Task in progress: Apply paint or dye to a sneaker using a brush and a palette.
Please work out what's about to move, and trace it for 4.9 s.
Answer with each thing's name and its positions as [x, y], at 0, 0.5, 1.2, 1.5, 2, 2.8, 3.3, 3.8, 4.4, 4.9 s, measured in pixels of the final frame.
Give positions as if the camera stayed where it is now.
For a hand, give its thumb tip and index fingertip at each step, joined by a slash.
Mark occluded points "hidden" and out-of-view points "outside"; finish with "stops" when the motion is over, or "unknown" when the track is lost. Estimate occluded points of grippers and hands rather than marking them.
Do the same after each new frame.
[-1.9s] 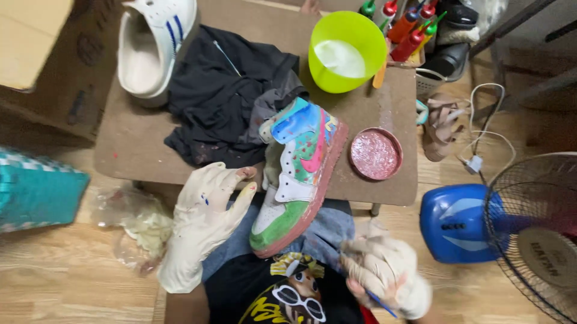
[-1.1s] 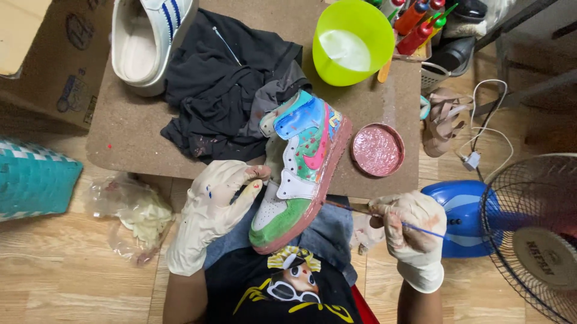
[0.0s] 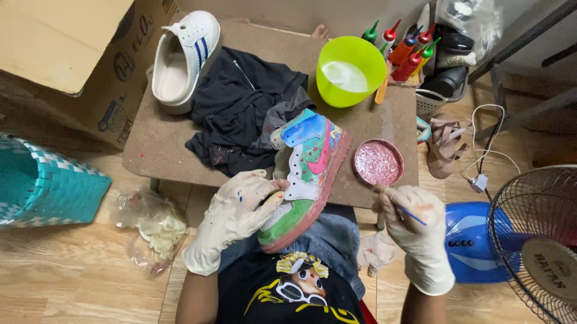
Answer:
thin blue-handled paintbrush: [399, 207] [389, 209] [381, 202] [386, 197] [377, 193] [384, 206] [384, 185] [370, 171] [341, 173] [380, 180]
left hand: [278, 205]/[282, 194] [280, 211]/[289, 194] [277, 197]/[285, 177] [274, 194]/[279, 179] [274, 196]/[276, 177] [273, 170]/[285, 164] [270, 174]/[286, 169] [253, 168]/[272, 162] [235, 163]/[257, 160] [229, 161]/[253, 157]
right hand: [380, 194]/[378, 188] [370, 195]/[369, 184] [375, 199]/[370, 192] [379, 194]/[375, 187] [368, 189]/[367, 175] [390, 199]/[373, 199] [382, 176]/[371, 179] [362, 160]/[356, 162] [330, 164]/[332, 168] [369, 165]/[369, 173]

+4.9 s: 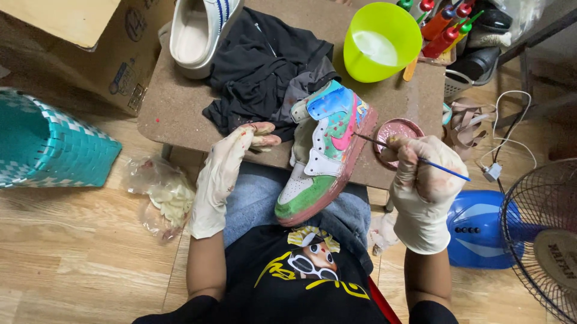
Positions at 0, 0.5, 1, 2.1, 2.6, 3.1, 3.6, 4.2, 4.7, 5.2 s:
thin blue-handled paintbrush: [411, 157] [401, 146] [415, 176] [406, 176] [413, 147] [410, 146] [404, 146] [398, 152] [397, 160] [397, 162]
left hand: [245, 130]/[269, 128] [252, 133]/[275, 132] [260, 135]/[281, 134] [287, 148]/[303, 143] [295, 161]/[302, 149] [283, 159]/[288, 138] [300, 166]/[305, 143] [306, 168]/[310, 149] [301, 164]/[312, 145] [304, 163]/[313, 147]
right hand: [401, 140]/[398, 149] [393, 132]/[390, 138] [401, 159]/[398, 162] [401, 169]/[388, 169] [418, 138]/[405, 150] [415, 136]/[403, 141] [405, 136]/[397, 137] [399, 142]/[383, 146] [396, 147]/[380, 156] [394, 152]/[379, 163]

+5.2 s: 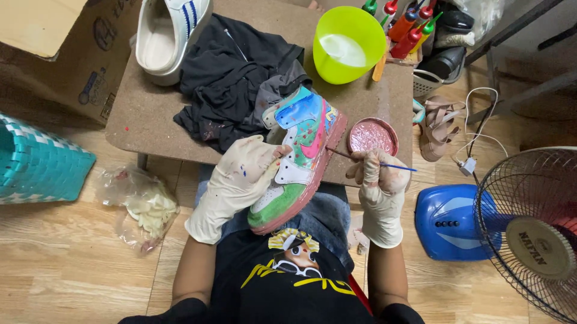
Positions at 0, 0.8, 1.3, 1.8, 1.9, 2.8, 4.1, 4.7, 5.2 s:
thin blue-handled paintbrush: [371, 162] [393, 167] [382, 178] [385, 179] [385, 179] [389, 177] [381, 172] [385, 173] [390, 173]
left hand: [280, 167]/[288, 151] [298, 178]/[298, 149] [314, 189]/[310, 174] [309, 193]/[306, 185] [308, 193]/[307, 184] [307, 191]/[304, 180] [312, 189]/[305, 179] [309, 189]/[301, 181] [307, 191]/[300, 183]
right hand: [366, 152]/[354, 163] [409, 164]/[382, 164] [402, 170]/[376, 177] [404, 173]/[380, 179] [405, 172]/[381, 178] [413, 169]/[389, 175] [397, 163]/[376, 169] [404, 164]/[381, 169] [415, 162]/[388, 171]

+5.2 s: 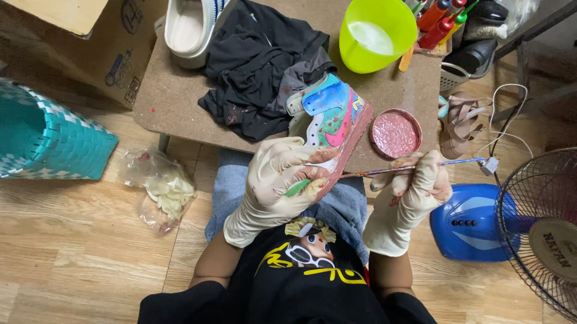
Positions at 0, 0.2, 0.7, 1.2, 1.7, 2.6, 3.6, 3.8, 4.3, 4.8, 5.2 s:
thin blue-handled paintbrush: [411, 167] [419, 165] [416, 166] [415, 165] [415, 165] [420, 164] stops
left hand: [325, 182]/[319, 173] [318, 176]/[312, 166] [319, 177]/[322, 167] [322, 178]/[324, 158] [317, 176]/[318, 158] [302, 161]/[307, 138] [309, 161]/[302, 129] [308, 160]/[294, 119] [316, 165]/[274, 104] [291, 156]/[240, 90] [280, 144]/[245, 92]
right hand: [438, 158]/[409, 166] [451, 156]/[422, 171] [445, 156]/[418, 168] [446, 156]/[416, 168] [445, 156]/[419, 167] [449, 154]/[422, 171] [449, 153]/[423, 168] [450, 153]/[424, 166] [452, 154]/[426, 165] [449, 152]/[426, 165] [447, 150]/[425, 163]

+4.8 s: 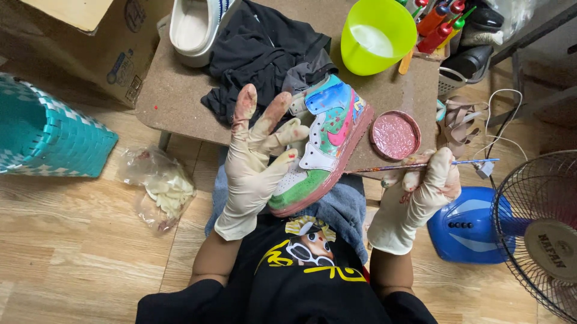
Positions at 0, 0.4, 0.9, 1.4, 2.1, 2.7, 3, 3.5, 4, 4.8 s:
left hand: [294, 156]/[246, 90] [284, 145]/[250, 93] [274, 138]/[248, 86] [276, 150]/[243, 91] [284, 158]/[227, 83] [284, 151]/[228, 89] [279, 158]/[217, 83] [266, 155]/[206, 92] [261, 145]/[228, 94] [230, 124]/[255, 135]
right hand: [449, 156]/[426, 168] [447, 154]/[425, 166] [445, 153]/[423, 164] [447, 154]/[427, 164] [442, 152]/[424, 161] [439, 151]/[423, 157] [438, 151]/[420, 160] [436, 148]/[417, 156] [438, 148]/[421, 156] [445, 152]/[422, 162]

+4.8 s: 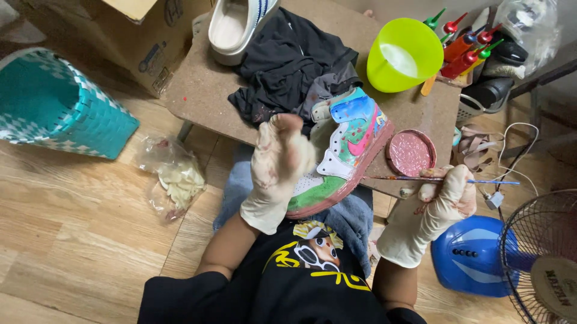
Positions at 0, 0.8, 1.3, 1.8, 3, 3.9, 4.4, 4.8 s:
thin blue-handled paintbrush: [440, 180] [444, 184] [408, 184] [379, 192] [352, 204] [417, 231] [459, 229] [456, 231]
left hand: [263, 123]/[286, 137] [255, 131]/[263, 160] [270, 136]/[268, 169] [272, 134]/[272, 167] [278, 134]/[276, 168] [261, 176]/[267, 188] [319, 173]/[371, 177] [247, 168]/[304, 100]
right hand: [466, 173]/[442, 180] [472, 178]/[445, 181] [436, 175]/[415, 185] [392, 181]/[372, 187] [326, 188]/[326, 174] [430, 239]/[405, 205] [451, 226]/[433, 212] [457, 233]/[434, 208]

